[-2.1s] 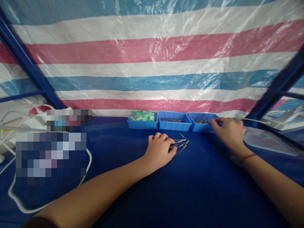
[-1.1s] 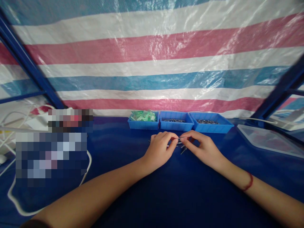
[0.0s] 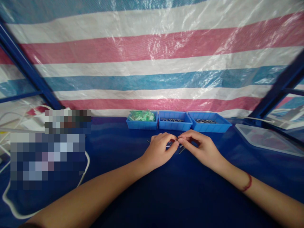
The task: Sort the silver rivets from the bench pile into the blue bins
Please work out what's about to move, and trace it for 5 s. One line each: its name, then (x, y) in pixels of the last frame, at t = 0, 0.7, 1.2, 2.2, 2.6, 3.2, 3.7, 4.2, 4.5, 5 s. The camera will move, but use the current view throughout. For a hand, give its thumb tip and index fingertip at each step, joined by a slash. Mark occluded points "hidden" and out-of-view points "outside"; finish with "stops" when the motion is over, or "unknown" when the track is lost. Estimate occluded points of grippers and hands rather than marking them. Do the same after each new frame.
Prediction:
silver rivet: (178, 139) (200, 117) hidden hidden hidden hidden hidden hidden hidden hidden
left hand: (177, 142)/(177, 144) (179, 147)/(181, 143) (179, 150)/(181, 149) (177, 141)/(180, 140) (177, 141)/(178, 137) (176, 140)/(178, 139) (174, 139)/(177, 139) (177, 150)/(176, 144) (175, 146)/(175, 147) (173, 146)/(177, 143)
right hand: (180, 140)/(179, 141) (198, 121)/(197, 128) (192, 124)/(190, 133) (178, 143)/(177, 143) (181, 140)/(179, 139) (180, 143)/(180, 146) (181, 140)/(179, 140) (207, 118)/(207, 117) (196, 125)/(193, 124) (178, 146)/(178, 148)

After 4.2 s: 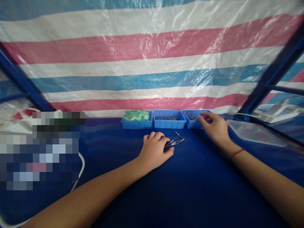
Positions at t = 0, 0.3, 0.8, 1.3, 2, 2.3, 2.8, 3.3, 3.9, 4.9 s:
silver rivet: hidden (173, 144) (170, 142) (172, 139) (172, 137) (172, 137) (173, 136) hidden hidden hidden
silver rivet: hidden hidden hidden hidden (172, 152) (172, 152) (172, 152) hidden hidden (171, 133)
left hand: (172, 147)/(171, 142) (170, 144)/(170, 145) (168, 144)/(171, 141) (169, 140)/(170, 140) (169, 137)/(169, 139) (169, 137)/(169, 139) (168, 138)/(170, 138) (177, 147)/(175, 136) (175, 149)/(178, 151) (167, 134)/(169, 135)
right hand: (199, 116)/(199, 115) (189, 123)/(187, 121) (173, 144)/(173, 145) (174, 138)/(175, 141) (174, 137)/(174, 140) (173, 138)/(173, 140) (177, 137)/(174, 137) (199, 115)/(198, 116) (191, 123)/(188, 120) (176, 135)/(174, 135)

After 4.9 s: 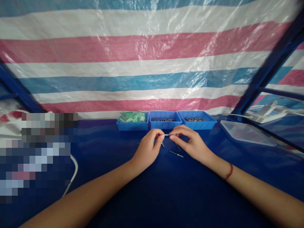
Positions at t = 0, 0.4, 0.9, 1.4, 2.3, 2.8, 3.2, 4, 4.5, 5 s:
silver rivet: (177, 154) (177, 154) (177, 154) (177, 154) (178, 157) (169, 137) (169, 138) (170, 136) (171, 132) hidden
left hand: (162, 136)/(164, 137) (168, 141)/(169, 138) (167, 140)/(168, 140) (166, 139)/(167, 138) (174, 153)/(173, 156) (162, 137)/(164, 140) (166, 140)/(167, 136) (165, 138)/(165, 139) (165, 139)/(166, 134) (163, 144)/(165, 147)
right hand: (171, 137)/(169, 137) (171, 138)/(170, 139) (171, 138)/(170, 138) (171, 140)/(168, 142) (184, 122)/(182, 129) (171, 141)/(171, 142) (172, 141)/(168, 144) (173, 138)/(170, 139) (177, 134)/(175, 137) (194, 118)/(194, 113)

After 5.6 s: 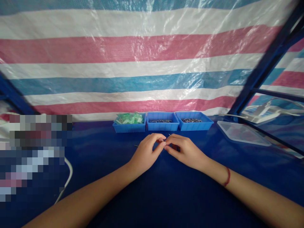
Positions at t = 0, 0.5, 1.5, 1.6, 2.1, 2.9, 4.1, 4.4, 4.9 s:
silver rivet: (136, 147) (136, 147) (136, 147) (136, 147) (136, 147) (144, 145) (165, 143) (164, 142) (171, 129)
silver rivet: (172, 138) (172, 138) (172, 138) (172, 138) (172, 138) (171, 138) hidden hidden (174, 144)
left hand: (163, 143)/(165, 141) (164, 142)/(164, 143) (162, 140)/(163, 140) (162, 140)/(164, 141) (163, 143)/(166, 140) (140, 144)/(141, 146) (162, 142)/(162, 142) (162, 142)/(162, 142) (163, 144)/(164, 138)
right hand: (166, 147)/(164, 149) (165, 147)/(164, 150) (168, 140)/(166, 140) (169, 139)/(166, 139) (197, 115)/(197, 115) (174, 143)/(171, 140) (164, 147)/(164, 152) (165, 145)/(164, 148) (177, 130)/(175, 133)

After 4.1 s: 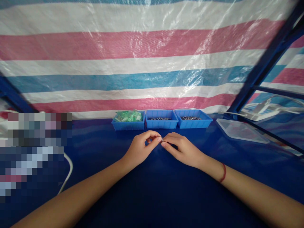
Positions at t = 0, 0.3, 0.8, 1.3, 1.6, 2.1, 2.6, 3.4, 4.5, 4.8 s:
silver rivet: (162, 140) (162, 139) (169, 126) hidden hidden hidden hidden hidden hidden hidden
silver rivet: (167, 140) (167, 140) (167, 140) (167, 140) (161, 141) (161, 139) (163, 138) (171, 122) hidden hidden
silver rivet: hidden hidden (172, 141) (172, 141) (172, 141) (172, 141) (172, 141) (172, 141) (172, 133) (169, 131)
left hand: (160, 139)/(161, 139) (160, 139)/(161, 139) (161, 142)/(162, 135) (165, 151)/(169, 145) (159, 144)/(162, 146) (156, 139)/(161, 137) (161, 141)/(163, 139) (163, 145)/(163, 135) (167, 135)/(168, 137) (165, 131)/(167, 137)
right hand: (162, 144)/(163, 149) (163, 143)/(162, 145) (175, 127)/(174, 130) (193, 115)/(190, 115) (175, 130)/(173, 132) (166, 142)/(165, 140) (166, 139)/(164, 141) (173, 128)/(171, 131) (175, 130)/(172, 133) (170, 132)/(169, 134)

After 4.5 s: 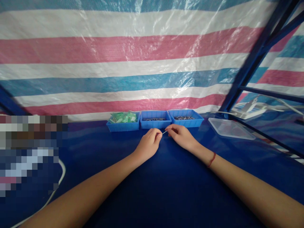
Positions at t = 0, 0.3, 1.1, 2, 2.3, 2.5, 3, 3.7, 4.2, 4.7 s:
blue plastic bin: (123, 125) (123, 125) (123, 125) (123, 125) (123, 125) (123, 125) (123, 125) (125, 126) (122, 131) (127, 149)
bunch of green plastic bags: (123, 118) (123, 118) (123, 118) (123, 118) (123, 118) (123, 118) (123, 118) (126, 119) (122, 124) (127, 140)
left hand: (160, 135)/(162, 137) (158, 131)/(161, 137) (160, 131)/(161, 132) (162, 134)/(164, 134) (166, 138)/(167, 135) (173, 145)/(173, 136) (172, 146)/(172, 136) (119, 125)/(118, 123) (117, 125)/(115, 120) (119, 147)/(121, 134)
right hand: (167, 130)/(165, 133) (162, 131)/(162, 134) (162, 133)/(161, 137) (166, 130)/(169, 137) (161, 146)/(160, 147) (163, 146)/(160, 147) (161, 145)/(160, 146) (154, 136)/(159, 137) (151, 140)/(155, 138) (139, 163)/(143, 129)

